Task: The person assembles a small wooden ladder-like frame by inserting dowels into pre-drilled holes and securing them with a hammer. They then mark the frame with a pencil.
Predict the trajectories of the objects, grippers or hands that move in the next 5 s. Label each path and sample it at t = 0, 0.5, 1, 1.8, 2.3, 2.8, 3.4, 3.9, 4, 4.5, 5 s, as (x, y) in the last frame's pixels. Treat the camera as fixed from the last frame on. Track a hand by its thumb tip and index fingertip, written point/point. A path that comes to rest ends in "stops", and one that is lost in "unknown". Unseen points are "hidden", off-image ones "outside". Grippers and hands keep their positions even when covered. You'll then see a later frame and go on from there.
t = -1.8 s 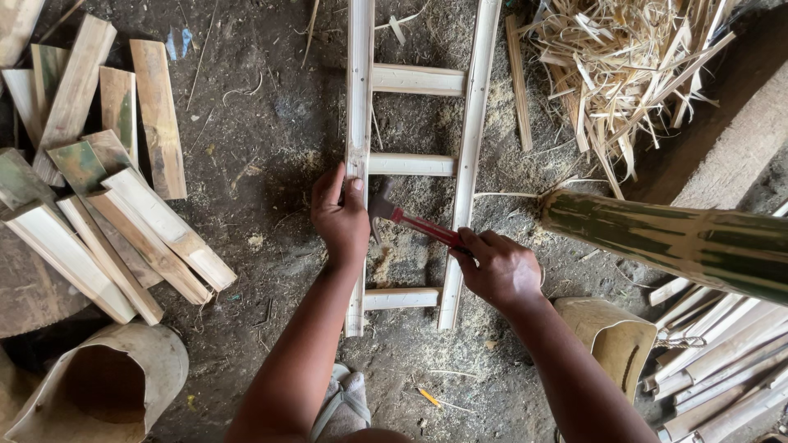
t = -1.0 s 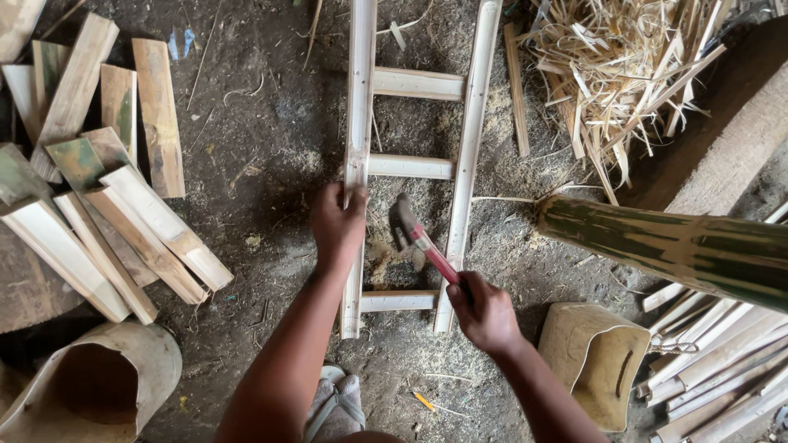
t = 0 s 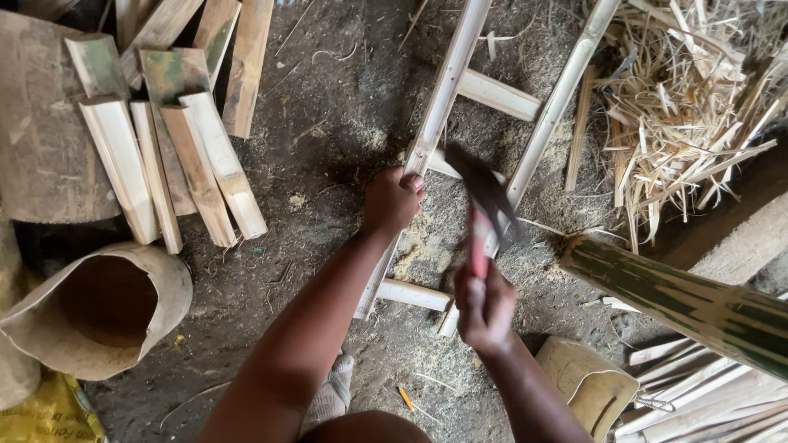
bamboo ladder-like frame: (453, 167) (468, 168) (468, 169) (473, 197) (477, 185) (477, 185) (486, 174) (520, 227) (514, 222) (446, 215) (443, 198)
red-handled claw hammer: (480, 221) (518, 279) (439, 213) (487, 311) (487, 311) (487, 311) (493, 305) (486, 305) (487, 303) (506, 314) (480, 243)
left hand: (417, 173)/(420, 179) (419, 176)/(418, 186) (416, 177)/(417, 185) (430, 251)/(424, 217) (492, 355)/(491, 347) (509, 346)/(509, 346) (410, 165)/(412, 163) (411, 217)/(411, 211) (405, 218)/(406, 213) (366, 216)/(367, 207) (405, 181)/(413, 184)
right hand: (474, 275)/(463, 276) (490, 291)/(470, 269) (464, 255)/(464, 270) (592, 395)/(596, 388) (583, 392)/(584, 392) (514, 350)/(498, 348) (484, 336)/(503, 343) (483, 339)/(500, 341) (483, 339)/(500, 342) (505, 349)/(516, 349) (456, 278)/(468, 286)

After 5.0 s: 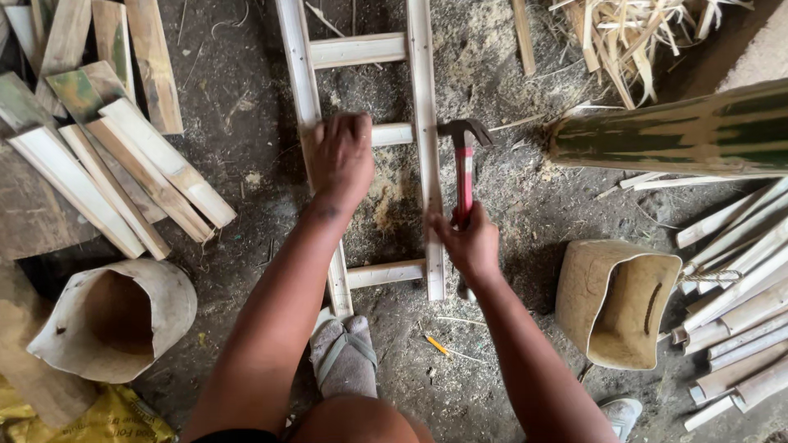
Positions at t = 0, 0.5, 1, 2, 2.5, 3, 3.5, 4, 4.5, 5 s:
bamboo ladder-like frame: (384, 134) (316, 95) (271, 101) (275, 107) (268, 109) (276, 103) (269, 107) (292, 103) (402, 151) (383, 118)
red-handled claw hammer: (464, 175) (405, 116) (402, 116) (368, 96) (372, 94) (428, 108) (386, 100) (456, 232) stops
left hand: (351, 131)/(359, 132) (289, 97)/(292, 82) (331, 72)/(328, 71) (335, 72)/(331, 71) (363, 108)/(309, 36) (366, 110)/(318, 38) (364, 106)/(311, 31) (282, 173)/(231, 151) (351, 193)/(324, 158) (344, 160)/(310, 132)
right hand: (438, 215)/(456, 221) (381, 154)/(402, 156) (402, 152)/(408, 166) (380, 134)/(387, 151) (380, 131)/(385, 150) (389, 146)/(389, 145) (401, 136)/(407, 151) (524, 271)/(530, 262) (603, 296)/(606, 283) (609, 304)/(613, 305)

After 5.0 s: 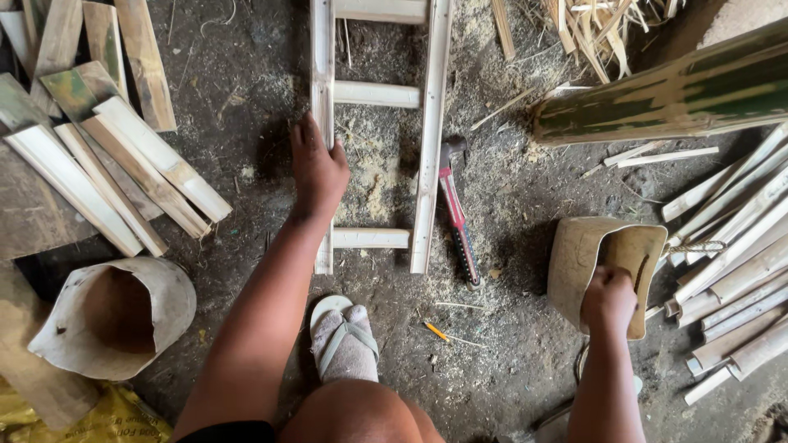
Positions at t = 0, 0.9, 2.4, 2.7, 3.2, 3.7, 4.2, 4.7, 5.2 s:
bamboo ladder-like frame: (377, 95) (382, 91) (385, 100) (390, 94) (401, 105) (385, 100) (386, 103) (402, 122) (380, 169)
red-handled claw hammer: (453, 203) (452, 195) (342, 128) (342, 121) (344, 134) (343, 160) (480, 223) (519, 241) (519, 241)
left hand: (338, 142)/(303, 114) (306, 124)/(314, 117) (324, 90)/(321, 83) (335, 108)/(322, 116) (336, 118)/(330, 132) (335, 114)/(328, 128) (326, 118)/(323, 120) (359, 152)/(353, 159) (345, 205)/(338, 208)
right hand: (603, 273)/(607, 274) (451, 230)/(468, 229) (383, 188)/(387, 204) (380, 195)/(384, 195) (385, 186)/(394, 188) (394, 210)/(397, 205) (480, 270)/(495, 273) (487, 247)/(494, 230) (446, 252)/(463, 236)

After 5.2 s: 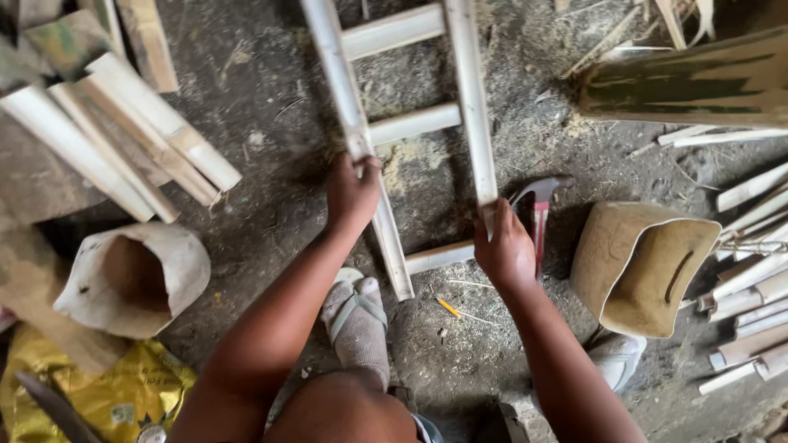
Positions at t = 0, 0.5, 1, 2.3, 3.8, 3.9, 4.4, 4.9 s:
bamboo ladder-like frame: (415, 124) (434, 129) (475, 85) stops
left hand: (373, 162)/(366, 165) (366, 200)/(363, 188) (613, 253)/(588, 205) (770, 365)/(755, 350) (770, 359)/(756, 342) (786, 364)/(769, 349) (783, 346)/(761, 345) (768, 367)/(758, 350)
right hand: (479, 216)/(499, 200) (487, 213)/(488, 204) (587, 330)/(569, 297) outside outside outside (746, 368)/(727, 343) (738, 369)/(705, 358)

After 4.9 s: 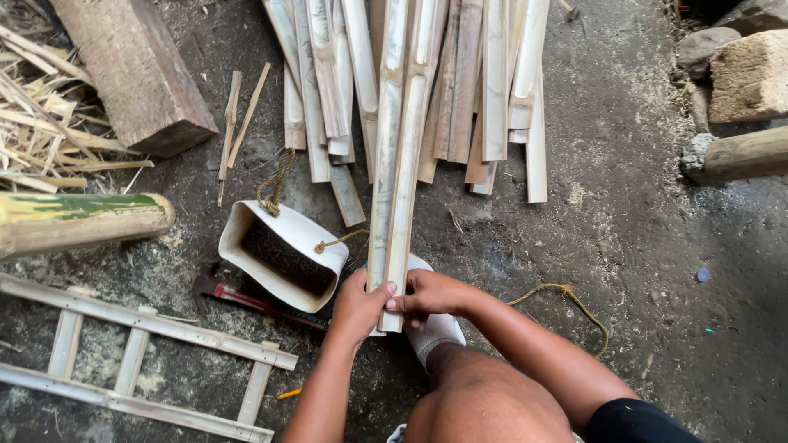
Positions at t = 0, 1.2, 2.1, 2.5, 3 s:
long bamboo slat with grey streaks: (387, 154) outside (187, 388) stops
long pale bamboo slat: (410, 154) outside (140, 391) (126, 410) (126, 410)
left hand: (392, 283)/(390, 272) outside (212, 427)/(201, 425) (217, 421)/(214, 420) (208, 424)/(168, 416)
right hand: (386, 306)/(391, 309) outside (184, 354)/(198, 352) (236, 416)/(231, 401) (238, 420)/(237, 402)

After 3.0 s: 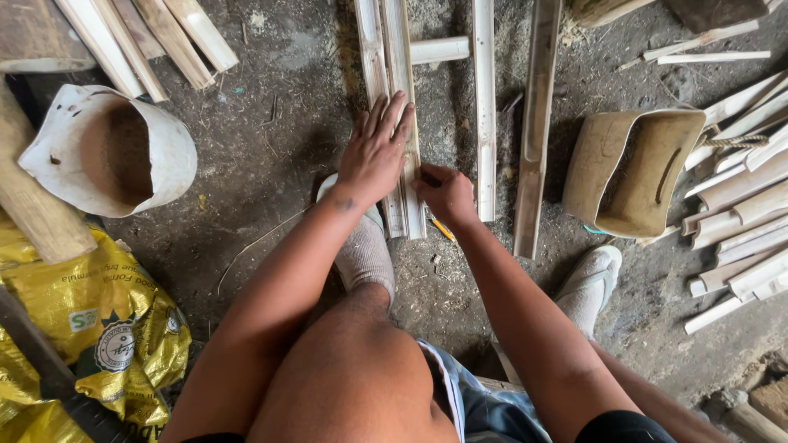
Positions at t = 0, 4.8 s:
short yellow pencil: (441, 228) (431, 184)
right hand: (417, 183)/(424, 166) (432, 186)/(429, 203)

